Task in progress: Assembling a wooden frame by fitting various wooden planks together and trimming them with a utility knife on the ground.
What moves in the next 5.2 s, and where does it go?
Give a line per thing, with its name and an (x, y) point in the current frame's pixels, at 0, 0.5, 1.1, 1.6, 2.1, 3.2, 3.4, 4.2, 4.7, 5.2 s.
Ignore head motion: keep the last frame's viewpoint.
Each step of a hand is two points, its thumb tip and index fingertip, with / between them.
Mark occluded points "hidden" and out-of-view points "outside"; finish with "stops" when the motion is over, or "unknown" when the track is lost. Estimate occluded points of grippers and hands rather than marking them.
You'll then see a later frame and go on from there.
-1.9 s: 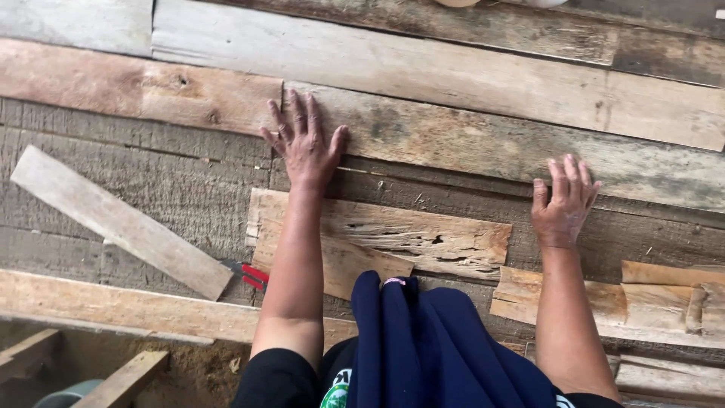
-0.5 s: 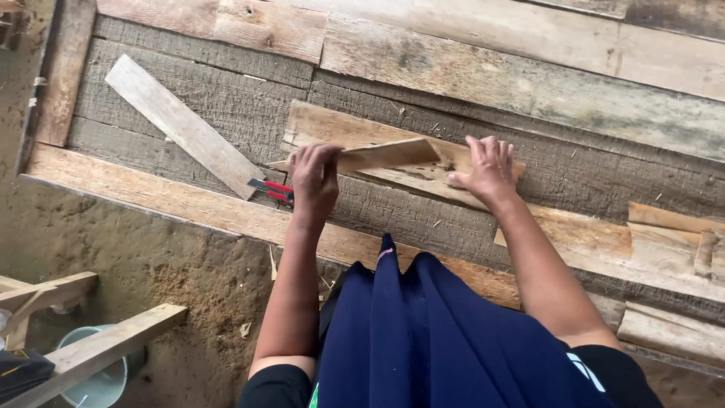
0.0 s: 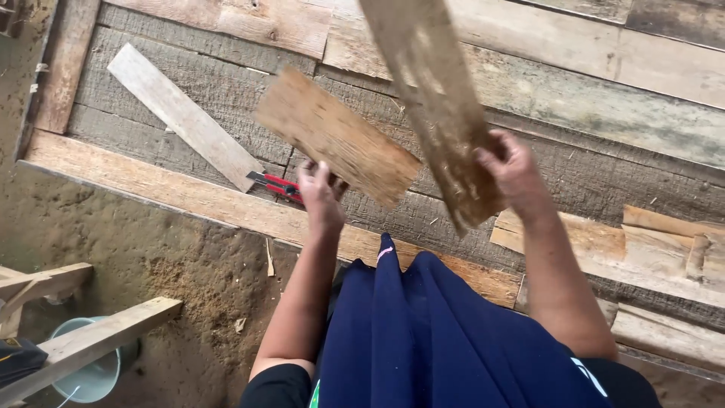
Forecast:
red utility knife: (280, 187) (280, 187) (280, 187) (280, 187) (280, 187) (280, 187) (280, 187) (280, 187) (280, 187) (305, 183)
short tan veneer piece: (336, 137) (366, 140) (391, 242) stops
cracked worm-eaten veneer plank: (433, 102) (345, 144) (345, 189) stops
long curled reddish-brown veneer strip: (675, 224) (675, 224) (675, 224) (675, 224) (722, 227) (515, 210) (508, 209) (462, 195) (419, 154) (281, 108)
bunch of mottled veneer sheets: (705, 258) (705, 258) (705, 258) outside outside (677, 206) (689, 213) (688, 178) stops
left hand: (322, 162)/(316, 159) (363, 170)/(333, 173) (379, 169)/(349, 146) (456, 221)/(465, 202) (469, 234)/(473, 218) (323, 188)/(327, 179) (313, 188)/(318, 179) (335, 184)/(348, 172) (378, 163)/(384, 158) (249, 126)/(255, 128)
right hand: (470, 159)/(479, 138) (448, 180)/(447, 168) (605, 188)/(622, 184) (639, 226)/(642, 238) (641, 219)/(640, 223) (604, 205)/(604, 210) (641, 206)/(627, 206) (568, 192)/(584, 200) (556, 193)/(560, 191) (329, 207)/(320, 184)

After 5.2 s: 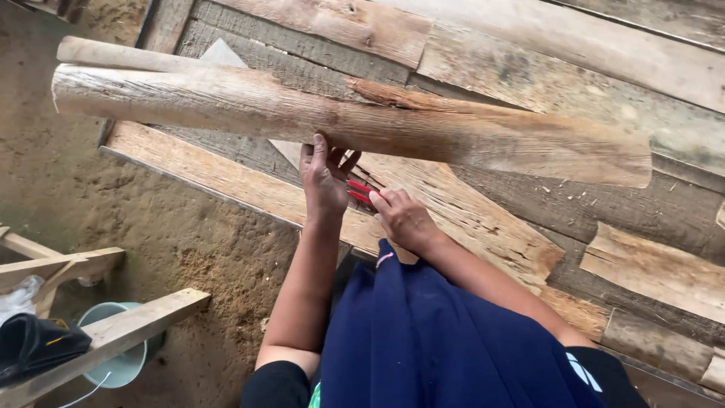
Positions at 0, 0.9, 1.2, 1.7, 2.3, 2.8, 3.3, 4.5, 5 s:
red utility knife: (362, 193) (417, 171) (426, 168) (463, 154) (479, 131) (452, 102) (437, 91) hidden (439, 88)
long curled reddish-brown veneer strip: (351, 122) (327, 115) (342, 118) (377, 119) (379, 122) (373, 122) (371, 128) (382, 127) (376, 129)
left hand: (317, 138)/(321, 140) (308, 133)/(312, 136) (334, 137)/(337, 139) (385, 145)/(386, 142) (424, 150)/(425, 108) (428, 144)/(425, 111) (425, 156)/(426, 117) (432, 154)/(430, 115) (426, 161)/(428, 117)
right hand: (380, 215)/(372, 193) (423, 189)/(433, 173) (429, 186)/(440, 174) (467, 163)/(473, 164) (478, 157)/(484, 158) (454, 145)/(460, 134) (443, 133)/(452, 106) (438, 188)/(445, 162) (446, 131)/(453, 102)

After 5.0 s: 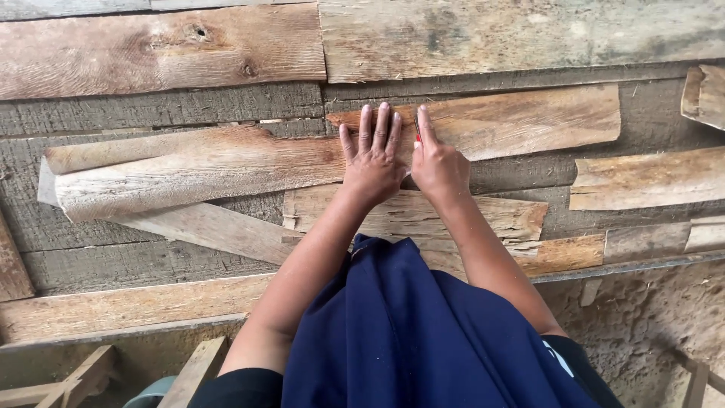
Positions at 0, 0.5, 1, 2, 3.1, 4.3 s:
red utility knife: (418, 138) (426, 178) (424, 175) (421, 171) (416, 140) (419, 140)
right hand: (422, 142)/(424, 105) (423, 162)/(422, 129) (433, 210)/(433, 181) (426, 170)/(423, 139) (423, 141)/(422, 107) (419, 147)/(421, 110)

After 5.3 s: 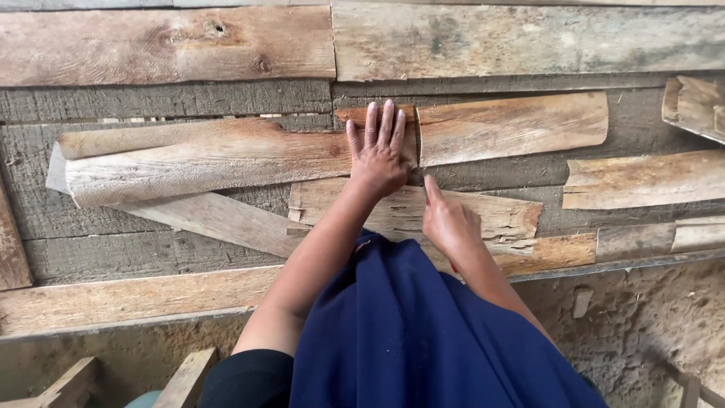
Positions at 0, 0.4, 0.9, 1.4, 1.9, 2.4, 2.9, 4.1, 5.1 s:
red utility knife: (439, 229) (432, 214) (450, 225) (450, 225) (450, 225) (450, 225) (450, 217) (417, 176) (461, 230)
long curled reddish-brown veneer strip: (244, 156) (250, 159) (246, 152) (235, 167) (415, 147) (413, 137) (409, 138) (402, 140) (397, 197)
left hand: (407, 164)/(399, 114) (413, 177)/(406, 122) (283, 160)/(274, 162) (268, 168)/(258, 161) (374, 182)/(361, 139) (384, 160)/(376, 126) (377, 162)/(373, 120) (386, 173)/(391, 121) (342, 188)/(348, 172)
right hand: (433, 205)/(431, 177) (426, 222)/(431, 197) (429, 167)/(435, 140) (444, 159)/(452, 143) (579, 133)/(592, 108) (460, 200)/(462, 188) (440, 204)/(446, 193) (413, 183)/(417, 172) (453, 198)/(452, 193)

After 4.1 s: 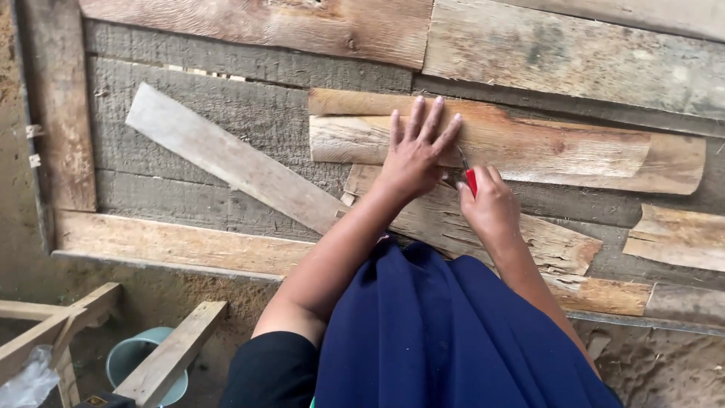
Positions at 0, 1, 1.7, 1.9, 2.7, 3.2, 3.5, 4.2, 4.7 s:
red utility knife: (470, 180) (505, 244) (498, 107) (505, 106) (508, 105) (479, 206) (462, 222) (533, 272) (504, 247)
pale grey straight wood strip: (238, 163) (238, 163) (238, 163) (252, 163) (114, 136) (133, 161) (256, 164) (532, 160) (479, 157)
long curled reddish-brown veneer strip: (478, 139) (472, 196) (457, 198) (457, 198) (457, 198) (457, 198) (457, 198) (445, 194) (461, 182)
small reddish-brown veneer scrap: hidden (460, 105) (460, 105) (460, 105) (462, 108) (452, 221) (436, 230) (431, 238) (431, 238)
left hand: (436, 170)/(457, 118) (393, 175)/(404, 160) (273, 152)/(245, 129) (273, 139)/(208, 133) (149, 146)/(97, 130) (144, 132)/(120, 123) (242, 119)/(227, 103) (421, 200)/(435, 142) (419, 184)/(427, 128)
right hand: (462, 186)/(469, 176) (503, 210)/(502, 205) (500, 124)/(504, 114) (498, 125)/(500, 115) (494, 127)/(491, 119) (470, 218)/(480, 198) (453, 233)/(455, 205) (509, 251)/(527, 227) (482, 243)/(490, 219)

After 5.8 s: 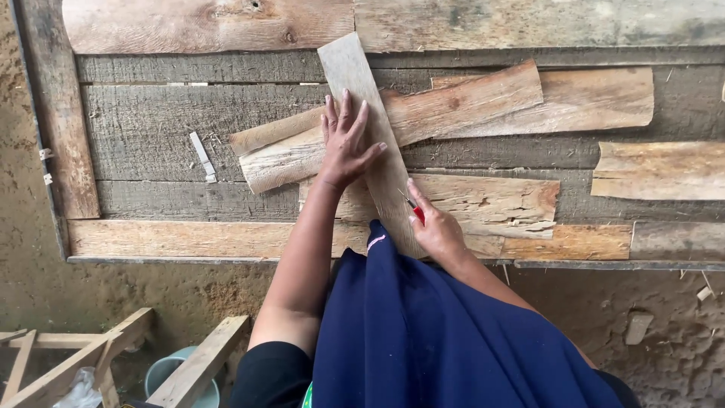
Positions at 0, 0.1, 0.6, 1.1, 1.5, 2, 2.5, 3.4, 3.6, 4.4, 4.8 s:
red utility knife: (418, 213) (419, 217) (427, 228) (425, 228) (422, 230) (444, 206) (392, 129) (396, 156) (398, 171) (410, 179) (390, 137)
pale grey straight wood strip: (374, 142) (375, 144) (381, 156) (378, 154) (377, 153) (374, 155) (373, 159) (366, 148) stops
long curled reddish-brown veneer strip: (389, 122) (390, 122) (389, 121) (388, 121) (383, 121) (378, 123) (369, 128) (359, 128) (358, 128) stops
left hand: (387, 147)/(368, 103) (387, 149)/(369, 103) (386, 149)/(373, 105) (385, 158)/(375, 105) (390, 155)/(372, 105) (386, 157)/(370, 105) (376, 161)/(366, 109) (378, 158)/(364, 106) (369, 158)/(366, 106) (377, 161)/(364, 103) (368, 156)/(365, 107)
right hand: (411, 221)/(408, 180) (411, 224)/(408, 184) (421, 235)/(417, 196) (415, 234)/(413, 195) (418, 234)/(414, 194) (431, 193)/(436, 191) (379, 117)/(392, 107) (381, 132)/(391, 128) (383, 145)/(392, 147) (400, 158)/(408, 158) (378, 114)/(386, 110)

